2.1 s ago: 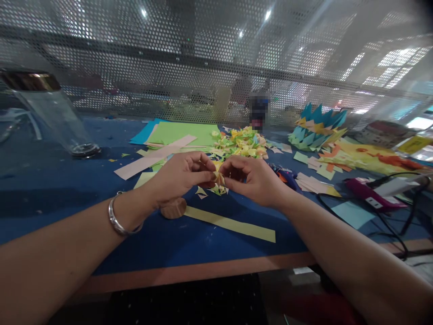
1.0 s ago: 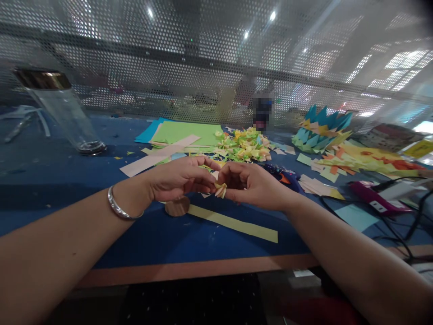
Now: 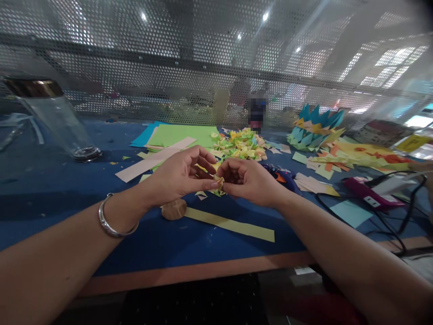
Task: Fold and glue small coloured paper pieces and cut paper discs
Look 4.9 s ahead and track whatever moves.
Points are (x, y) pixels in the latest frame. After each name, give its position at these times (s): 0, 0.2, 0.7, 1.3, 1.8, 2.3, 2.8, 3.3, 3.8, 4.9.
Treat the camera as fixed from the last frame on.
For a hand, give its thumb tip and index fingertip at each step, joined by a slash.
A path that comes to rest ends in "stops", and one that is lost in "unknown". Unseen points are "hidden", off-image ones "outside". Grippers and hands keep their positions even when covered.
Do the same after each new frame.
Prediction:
small folded yellow paper flower: (219, 181) (219, 182) (219, 185) (217, 186) (218, 185) (218, 185) (218, 183) (218, 178) (217, 178) (218, 172)
left hand: (221, 185)/(215, 166) (220, 185)/(215, 166) (222, 186)/(215, 166) (213, 182)/(215, 170) (208, 183)/(215, 186) (216, 188)/(214, 186) (213, 185)/(214, 183) (217, 182)/(213, 179) (213, 183)/(212, 182) (217, 178)/(213, 176)
right hand: (221, 188)/(220, 182) (220, 189)/(220, 183) (220, 190)/(218, 185) (222, 191)/(218, 185) (224, 190)/(219, 185) (223, 190)/(220, 185) (221, 189)/(219, 185) (223, 185)/(219, 180) (222, 179)/(218, 180) (221, 174)/(219, 173)

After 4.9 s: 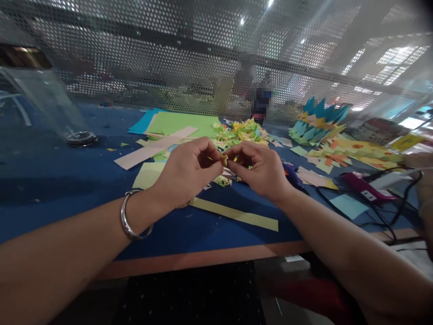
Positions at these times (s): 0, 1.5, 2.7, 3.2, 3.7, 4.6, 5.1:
small folded yellow paper flower: (224, 160) (220, 162) (220, 161) (216, 163) (214, 171) (212, 148) (210, 148)
dark blue hot glue gun: (290, 172) (290, 172) (290, 172) (290, 172) (290, 172) (280, 166) (292, 167)
left hand: (223, 166)/(219, 164) (218, 163)/(214, 164) (219, 165)/(218, 166) (213, 167)/(212, 171) (209, 175)/(209, 178) (211, 149)/(208, 156) (210, 149)/(204, 149)
right hand: (228, 162)/(225, 161) (225, 167)/(223, 164) (227, 163)/(223, 164) (223, 167)/(223, 171) (223, 176)/(218, 178) (281, 166)/(286, 168) (296, 166)/(298, 167)

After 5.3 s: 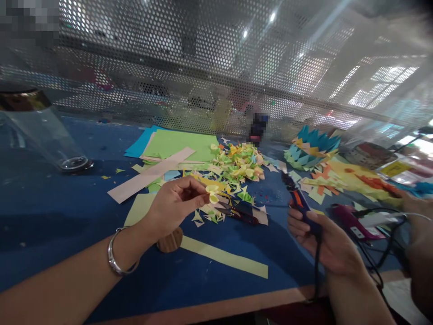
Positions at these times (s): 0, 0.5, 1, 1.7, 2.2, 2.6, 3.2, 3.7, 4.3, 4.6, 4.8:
small folded yellow paper flower: (212, 194) (218, 208) (218, 209) (220, 211) (220, 212) (220, 212) (219, 206) (211, 192) stops
dark blue hot glue gun: (298, 198) (288, 203) (281, 209) (275, 223) (275, 224) (274, 224) (276, 217) (279, 194) (256, 200) stops
left hand: (210, 197)/(206, 197) (217, 210)/(213, 206) (218, 211)/(211, 209) (216, 213)/(213, 212) (217, 215)/(213, 216) (217, 215)/(212, 215) (218, 210)/(212, 207) (209, 192)/(206, 193) stops
right hand: (305, 212)/(297, 207) (299, 217)/(283, 215) (276, 229)/(274, 237) (261, 238)/(273, 263) (261, 238)/(271, 259) (260, 238)/(272, 261) (265, 231)/(276, 257) (274, 198)/(282, 208) (227, 213)/(233, 217) (220, 217)/(225, 219) (220, 216)/(224, 219)

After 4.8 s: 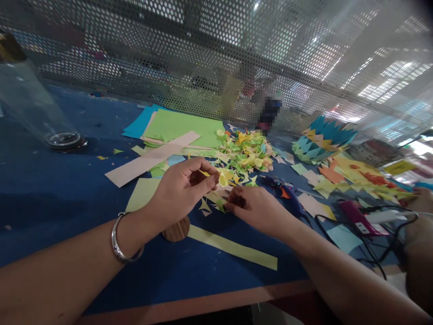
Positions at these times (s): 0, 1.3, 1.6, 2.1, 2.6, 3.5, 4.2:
small folded yellow paper flower: (223, 179) (224, 183) (230, 191) (232, 195) (233, 196) (233, 194) (229, 188)
tiny pale yellow paper petal: hidden (239, 199) (246, 187) (242, 193) (240, 196) (238, 195) hidden
left hand: (219, 177)/(217, 178) (224, 184)/(219, 185) (227, 196)/(222, 196) (229, 200)/(224, 201) (232, 200)/(226, 202) (227, 199)/(224, 203) (224, 194)/(221, 199)
right hand: (229, 205)/(233, 208) (240, 201)/(239, 203) (247, 189)/(249, 188) (243, 196)/(244, 192) (242, 199)/(242, 195) (240, 199)/(240, 196) (239, 198)/(240, 190)

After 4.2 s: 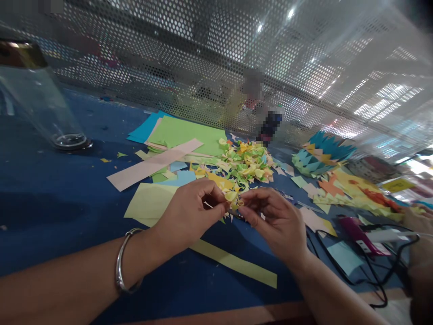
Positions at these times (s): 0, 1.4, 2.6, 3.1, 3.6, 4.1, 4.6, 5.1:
light blue paper rectangle: (184, 178) (184, 178) (184, 178) (192, 189) (196, 178) (227, 190) (205, 171) (204, 183)
round wooden disc: (175, 239) (175, 239) (175, 239) (175, 239) (175, 239) (175, 239) (175, 239) (186, 231)
left hand: (226, 204)/(222, 209) (224, 203)/(223, 209) (199, 166)/(196, 168) (189, 183)/(182, 177) (196, 163)/(193, 164) (222, 173)/(218, 173) (209, 168)/(210, 164) (211, 181)/(213, 183)
right hand: (240, 209)/(242, 201) (240, 205)/(241, 201) (254, 176)/(255, 179) (233, 216)/(234, 219) (230, 216)/(230, 219) (235, 197)/(238, 189) (218, 213)/(220, 208) (185, 248)/(187, 223)

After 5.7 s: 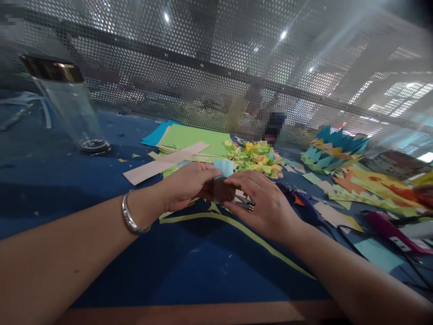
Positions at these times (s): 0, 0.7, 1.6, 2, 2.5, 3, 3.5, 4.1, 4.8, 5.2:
light blue paper rectangle: (224, 172) (226, 169) (226, 162) (226, 161) (231, 160) (234, 161) (234, 162) (238, 165) (226, 151) (228, 153)
round wooden disc: (224, 189) (226, 188) (231, 179) (232, 179) (233, 177) (235, 179) (234, 179) (235, 184) (221, 168) (224, 170)
left hand: (228, 174)/(227, 183) (236, 182)/(235, 183) (242, 175)/(242, 170) (239, 178)/(243, 170) (242, 176)/(244, 162) (247, 181)/(248, 171) (246, 177)/(245, 174) (245, 182)/(245, 180) (231, 168)/(225, 168) (234, 170)/(231, 168)
right hand: (227, 202)/(226, 185) (229, 200)/(228, 181) (233, 188)/(237, 171) (232, 187)/(239, 168) (244, 176)/(244, 176) (243, 178)/(246, 181) (244, 177)/(244, 181) (244, 179)/(249, 185) (252, 196)/(256, 201) (257, 204)/(262, 206)

